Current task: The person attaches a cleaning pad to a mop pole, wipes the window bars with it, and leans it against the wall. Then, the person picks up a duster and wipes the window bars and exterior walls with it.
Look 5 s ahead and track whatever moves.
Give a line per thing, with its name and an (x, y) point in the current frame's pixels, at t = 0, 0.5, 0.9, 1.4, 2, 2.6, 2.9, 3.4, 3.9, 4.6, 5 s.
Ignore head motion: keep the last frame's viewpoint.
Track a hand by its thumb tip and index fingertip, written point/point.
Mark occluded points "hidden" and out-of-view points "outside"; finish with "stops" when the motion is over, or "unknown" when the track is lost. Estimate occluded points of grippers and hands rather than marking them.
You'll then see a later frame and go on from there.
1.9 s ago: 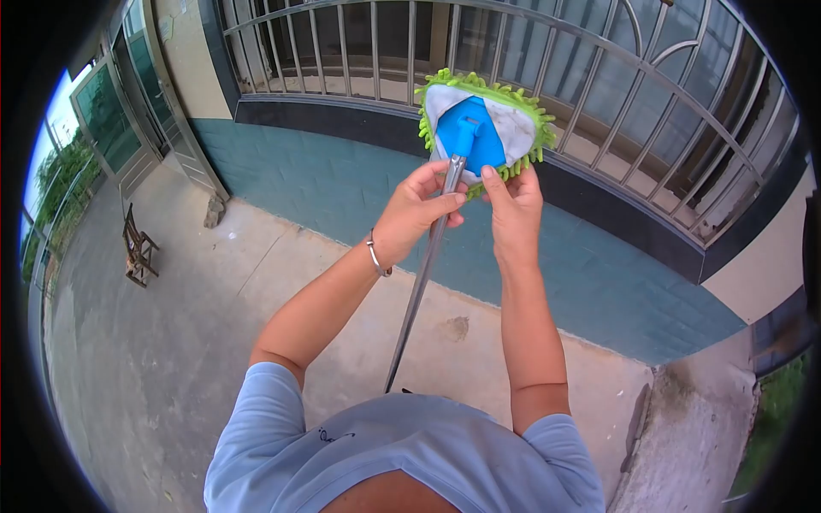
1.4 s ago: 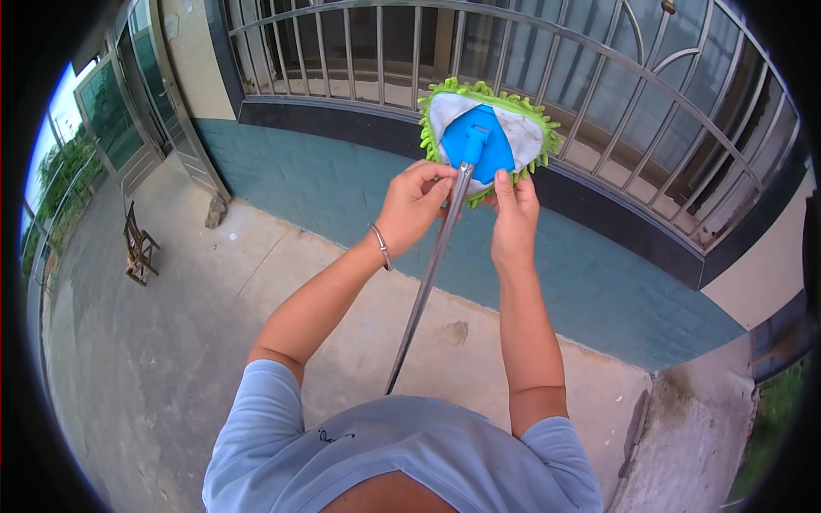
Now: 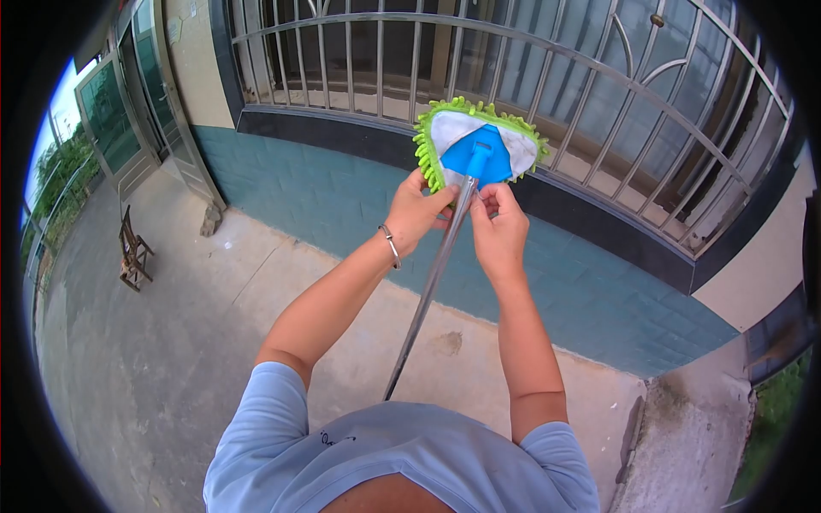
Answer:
long mop with green triangular pad: (439, 263) (445, 262) (447, 268) (450, 279) (442, 277) (419, 268) (423, 273) (437, 275) (516, 212) (552, 217) (556, 232)
left hand: (457, 185)/(451, 180) (463, 189)/(455, 178) (461, 195)/(449, 179) (463, 203)/(455, 187) (449, 185)/(439, 168) (437, 175)/(435, 173) (421, 193)/(416, 180) (404, 382)/(400, 372) (379, 397)/(366, 405) (435, 400)/(423, 409) (417, 419)/(409, 418)
right hand: (475, 201)/(483, 200) (479, 192)/(478, 186) (479, 190)/(478, 181) (472, 186)/(477, 184) (465, 186)/(467, 181) (442, 191)/(449, 178) (440, 209)/(451, 193) (422, 298)/(422, 291) (565, 144)/(557, 130) (537, 251)/(528, 246) (540, 306)/(532, 296)

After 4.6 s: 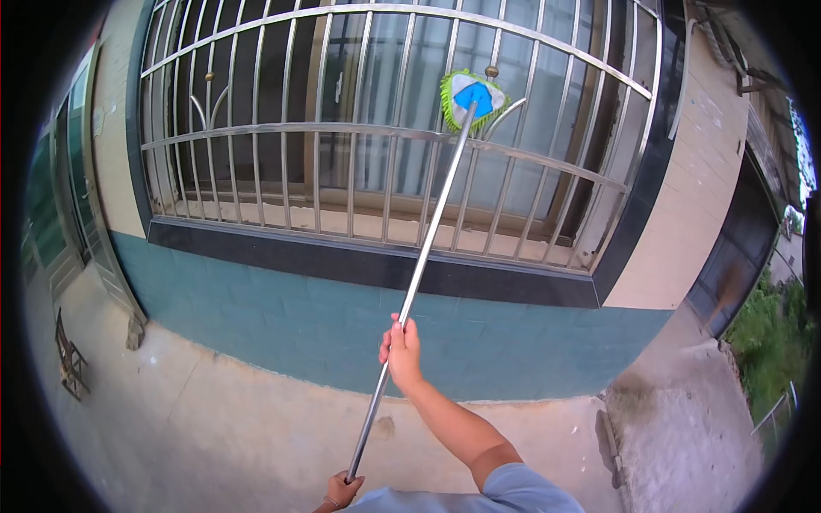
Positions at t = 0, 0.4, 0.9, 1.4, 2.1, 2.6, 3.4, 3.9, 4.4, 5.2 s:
long mop with green triangular pad: (413, 289) (431, 301) (483, 353) (541, 344) (463, 278) (284, 284) (137, 274) (99, 264) (86, 271) (78, 274)
left hand: (363, 476)/(356, 486) (361, 499)/(353, 499) outside outside (402, 507)/(390, 507) (338, 505)/outside (200, 465)/(203, 474) (137, 435)/(140, 444) (108, 428)/(107, 430) (96, 407)/(97, 412)
right hand: (397, 322)/(390, 320) (411, 368)/(403, 362) (480, 362)/(471, 357) (555, 332)/(544, 321) (460, 293)/(456, 282) (274, 271)/(280, 264) (139, 241)/(144, 240) (98, 252)/(102, 248) (87, 263)/(87, 267) (59, 275)/(61, 272)

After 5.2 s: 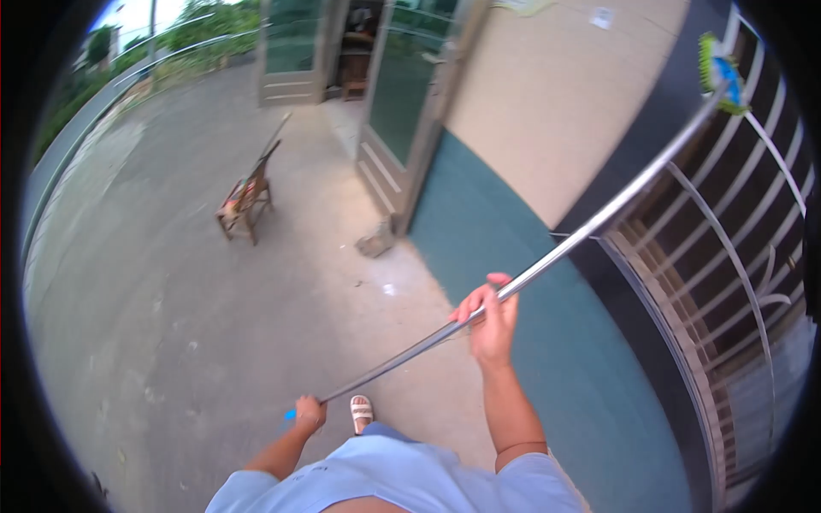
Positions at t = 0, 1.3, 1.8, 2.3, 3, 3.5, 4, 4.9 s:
long mop with green triangular pad: (511, 289) (346, 85) (424, 93) (446, 121) (417, 153) (430, 139) stops
brown shaggy duster with red-trimmed head and metal handle: (253, 176) (253, 176) (253, 176) (253, 176) (253, 176) (242, 178) (276, 120) (557, 200)
left hand: (326, 405)/(319, 406) (259, 219)/(260, 221) (278, 165)/(280, 167) (281, 163)/(282, 165) (272, 130)/(277, 138) (252, 141)/(251, 141) (286, 105)/(284, 107) (397, 241)/(398, 233)
right hand: (491, 290)/(492, 277) (354, 91)/(358, 89) (410, 124)/(409, 126) (423, 154)/(421, 158) (423, 164)/(432, 171) (327, 195)/(327, 197) (289, 85)/(304, 76) (360, 255)/(369, 263)

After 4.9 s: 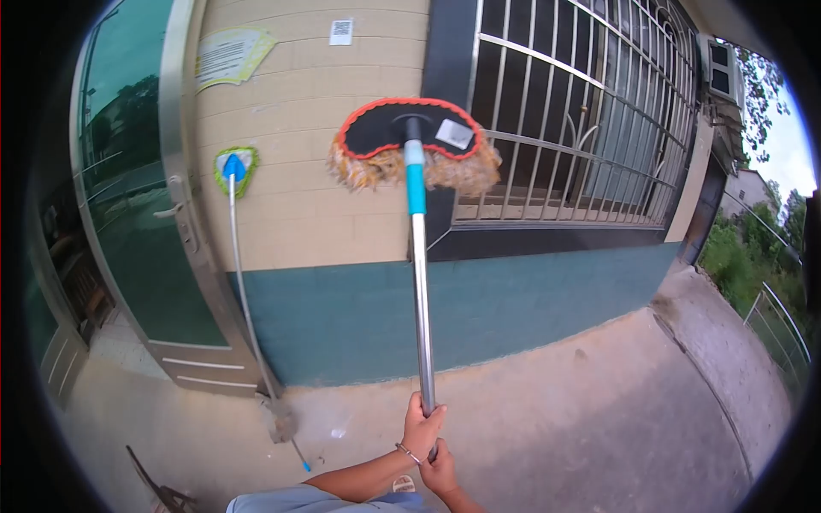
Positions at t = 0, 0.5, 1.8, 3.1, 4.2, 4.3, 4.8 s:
brown shaggy duster with red-trimmed head and metal handle: (418, 237) (448, 205) (497, 152) hidden (571, 142) (562, 162) (553, 206)
left hand: (444, 408)/(432, 404) (468, 303)/(462, 303) (422, 405)/(425, 406) unknown
right hand: (418, 452)/(429, 445) (459, 345)/(471, 328) (500, 278)/(511, 260) unknown

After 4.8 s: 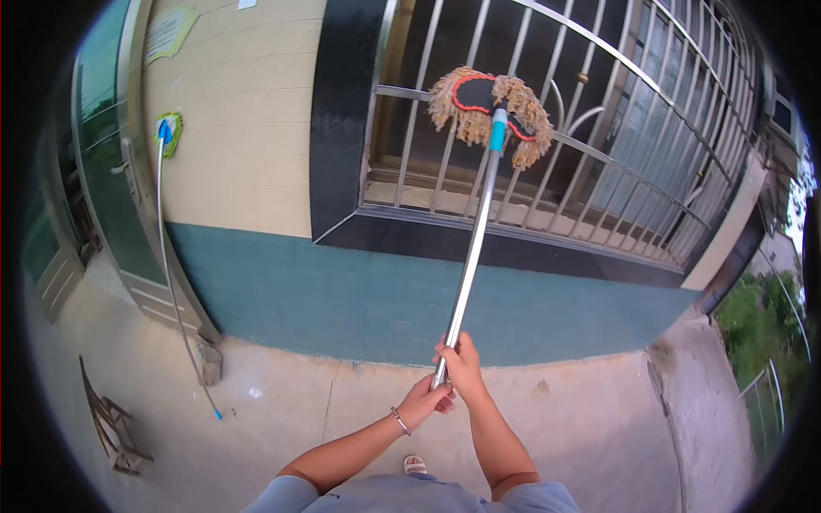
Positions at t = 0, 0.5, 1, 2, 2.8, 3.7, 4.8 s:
brown shaggy duster with red-trimmed head and metal handle: (486, 205) (504, 131) (453, 218) (324, 206) (408, 316) (387, 306) (489, 201)
left hand: (445, 380)/(451, 379) (478, 288)/(467, 296) (408, 383)/(401, 390) (349, 373)/(348, 386) (361, 444)/(358, 448) (372, 454)/(368, 460) (494, 354)/(492, 363)
right hand: (446, 340)/(451, 337) (473, 195)/(478, 193) (417, 290)/(421, 284) (314, 275)/(321, 271) (375, 373)/(381, 369) (366, 368)/(375, 365) (494, 282)/(500, 278)

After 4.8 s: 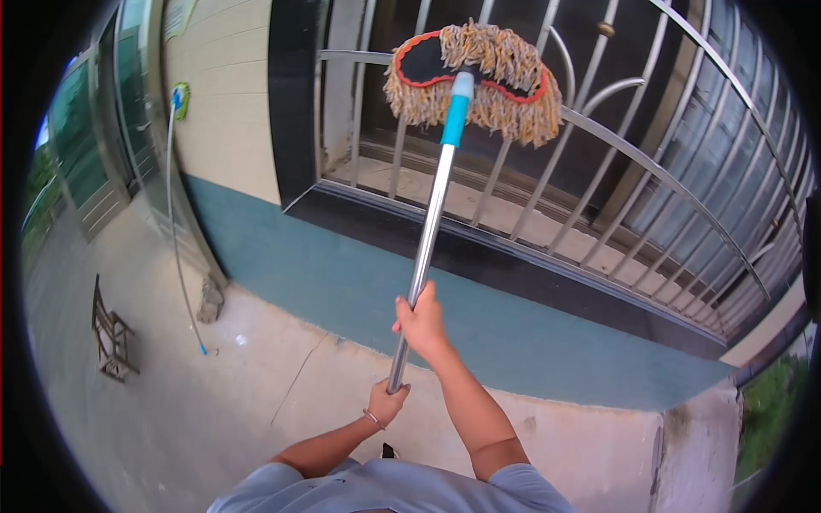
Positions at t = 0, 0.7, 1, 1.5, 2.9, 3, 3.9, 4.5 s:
brown shaggy duster with red-trimmed head and metal handle: (439, 190) (377, 293) (377, 215) (329, 193) (494, 251) (489, 267) (535, 271) (529, 300)
left hand: (406, 387)/(400, 396) (356, 450)/(351, 457) (347, 402)/(341, 410) (342, 395)/(338, 406) (418, 437)/(408, 440) (421, 445)/(412, 449) (459, 451)/(446, 457) (453, 452)/(438, 463)
right hand: (397, 302)/(411, 299) (345, 373)/(356, 368) (333, 312)/(347, 307) (304, 303)/(316, 298) (443, 328)/(449, 324) (441, 344)/(446, 340) (482, 370)/(488, 368) (486, 374)/(487, 370)

